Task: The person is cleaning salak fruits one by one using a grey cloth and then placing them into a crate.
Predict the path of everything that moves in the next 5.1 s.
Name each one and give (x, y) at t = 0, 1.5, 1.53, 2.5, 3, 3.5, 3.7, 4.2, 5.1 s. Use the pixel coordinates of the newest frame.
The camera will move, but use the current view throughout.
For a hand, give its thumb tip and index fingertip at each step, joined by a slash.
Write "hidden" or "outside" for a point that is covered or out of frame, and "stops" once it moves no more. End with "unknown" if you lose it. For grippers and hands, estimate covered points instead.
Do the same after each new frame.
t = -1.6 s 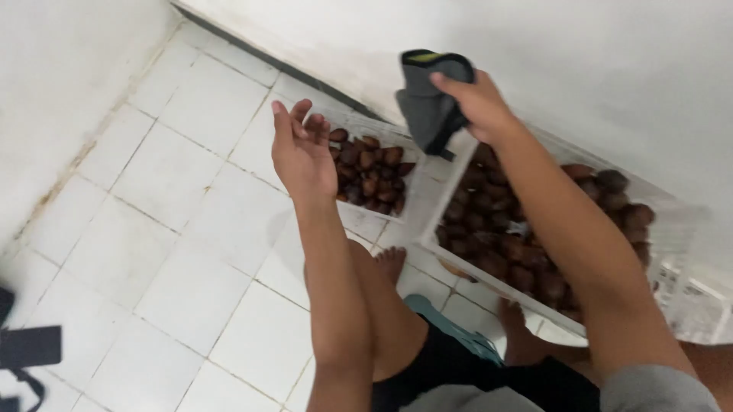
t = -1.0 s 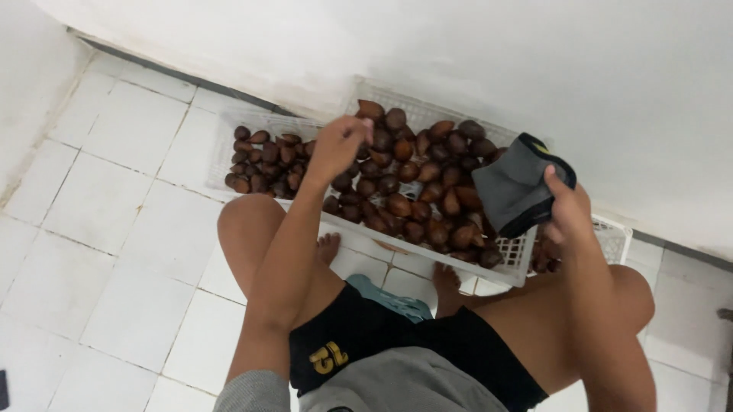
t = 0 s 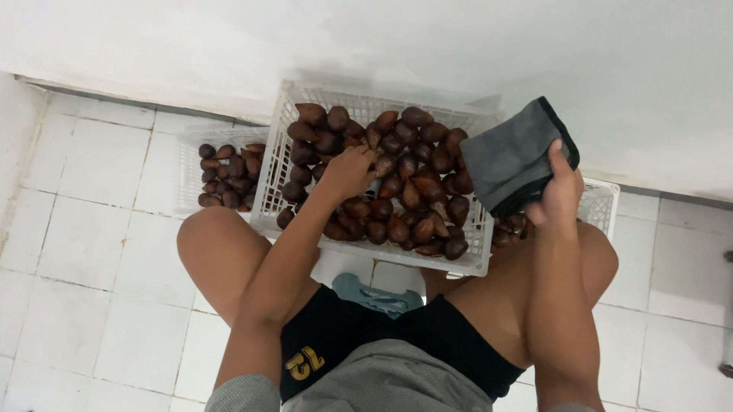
grey cloth: (515, 157) (499, 161) (496, 163) (403, 191) (397, 176) (414, 213) (432, 173) (410, 198) (390, 182)
brown salak fruit: hidden (395, 172) (396, 175) (378, 181) (382, 184) (405, 199) (396, 189) (392, 196) (376, 191)
left hand: (373, 171)/(368, 164) (390, 182)/(396, 156) (390, 184)/(396, 158) (389, 189)/(381, 161) (401, 202)/(379, 164) (404, 215)/(396, 180) (401, 204)/(391, 169) (396, 210)/(389, 184) (392, 184)/(388, 173)
right hand: (560, 136)/(553, 143) (536, 139)/(540, 149) (529, 140)/(534, 150) (406, 192)/(408, 182) (409, 199)/(415, 159) (431, 173)/(422, 181) (449, 155)/(449, 163) (414, 184)/(412, 178) (391, 202)/(389, 169)

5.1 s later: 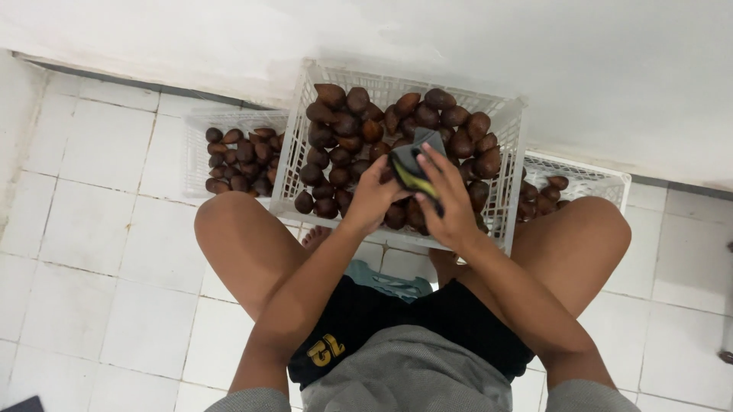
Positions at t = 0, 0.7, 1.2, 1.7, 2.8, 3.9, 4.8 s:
grey cloth: (417, 167) (436, 194) (414, 164) (425, 191) (455, 152) (450, 156) (441, 172)
brown salak fruit: (396, 176) (433, 174) (432, 175) (431, 176) (416, 165) stops
left hand: (414, 169)/(408, 158) (423, 180)/(434, 149) (413, 175)/(408, 153) (430, 194)/(424, 159) (410, 171)/(404, 162) (426, 183)/(420, 152) (417, 172)/(408, 155)
right hand: (416, 188)/(417, 153) (457, 153)/(439, 159) (408, 196)/(413, 160) (456, 156)/(435, 174) (465, 157)/(454, 129) (472, 157)/(454, 151) (446, 167)/(440, 153)

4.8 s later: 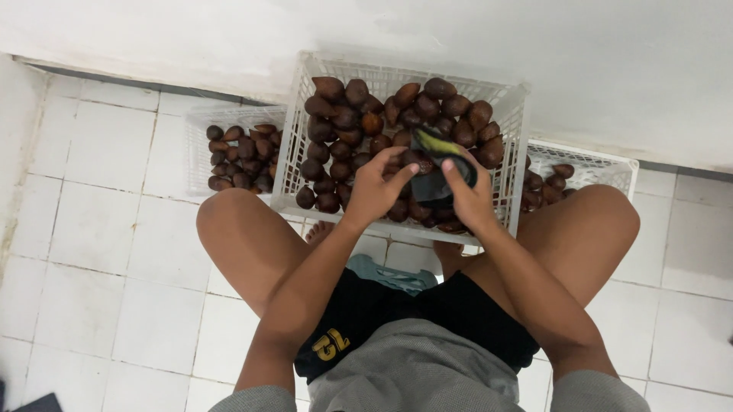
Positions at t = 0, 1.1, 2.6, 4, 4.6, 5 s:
grey cloth: (441, 166) (440, 170) (439, 190) (482, 143) (429, 149) (459, 142)
brown salak fruit: (415, 162) (425, 164) hidden (406, 155) (418, 176) (404, 151)
left hand: (417, 166)/(407, 150) (405, 157)/(403, 161) (423, 184)/(446, 176) (411, 166)/(394, 146) (427, 187)/(411, 166) (407, 165)/(386, 149)
right hand: (446, 160)/(439, 147) (455, 144)/(462, 152) (452, 156)/(444, 158) (512, 129)/(511, 133) (434, 153)/(426, 146) (468, 136)/(470, 129)

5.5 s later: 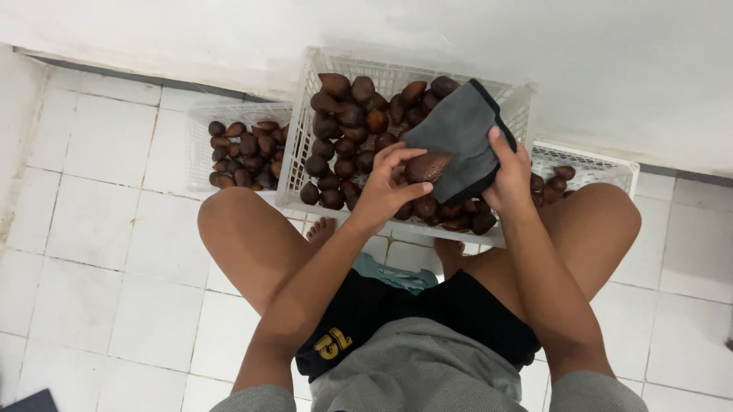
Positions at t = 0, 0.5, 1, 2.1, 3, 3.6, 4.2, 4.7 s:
grey cloth: (460, 140) (451, 156) (446, 153) (456, 140) stops
brown salak fruit: (426, 167) (432, 180) (434, 184) (422, 162) (420, 158) (419, 162) stops
left hand: (432, 185)/(424, 153) (431, 204)/(435, 166) (432, 210)/(437, 170) (415, 162)/(421, 150) (409, 161)/(419, 146) (416, 166)/(421, 146) (420, 169)/(422, 147) (419, 174)/(424, 147)
right hand: (495, 128)/(486, 133) (483, 142)/(475, 122) (449, 210)/(451, 149) (466, 168)/(482, 132) (460, 161)/(475, 114) (460, 164)/(473, 118) stops

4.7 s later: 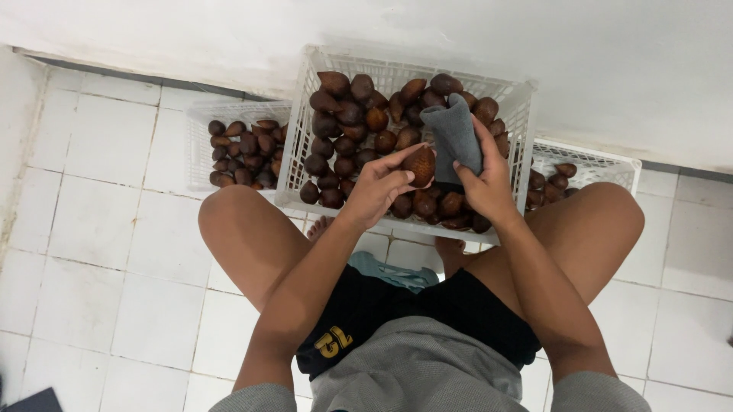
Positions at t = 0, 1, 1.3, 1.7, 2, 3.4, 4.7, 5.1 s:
grey cloth: (452, 136) (451, 136) (452, 137) (451, 137) (451, 137) (276, 98) (240, 169) (254, 164)
brown salak fruit: (418, 165) (419, 163) (419, 161) (420, 164) (419, 163) (261, 120) hidden hidden
left hand: (418, 171)/(423, 144) (415, 171)/(422, 144) (417, 171)/(422, 145) (415, 171)/(422, 147) (416, 170)/(423, 146) (271, 131)/(240, 105) (60, 117)/(59, 109) (59, 114)/(58, 107)
right hand: (458, 162)/(471, 115) (458, 162)/(470, 115) (458, 162)/(470, 115) (458, 163)/(469, 116) (458, 163)/(469, 116) (274, 129)/(282, 91) (233, 169)/(245, 174) (247, 167)/(261, 164)

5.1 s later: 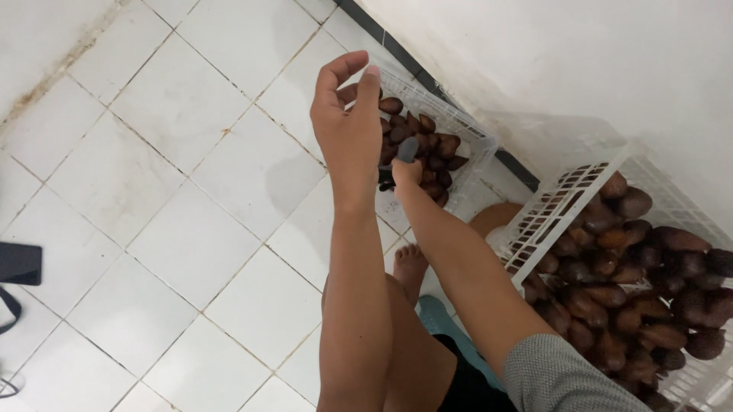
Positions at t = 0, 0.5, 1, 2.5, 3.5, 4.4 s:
grey cloth: (402, 158) (431, 83) (703, 220) outside outside outside
left hand: (373, 76)/(367, 57) (408, 71)/(414, 59) (545, 142)/(552, 144) (599, 288)/(599, 262) outside outside
right hand: (396, 160)/(406, 161) (431, 100)/(438, 88) (725, 233)/outside outside outside outside

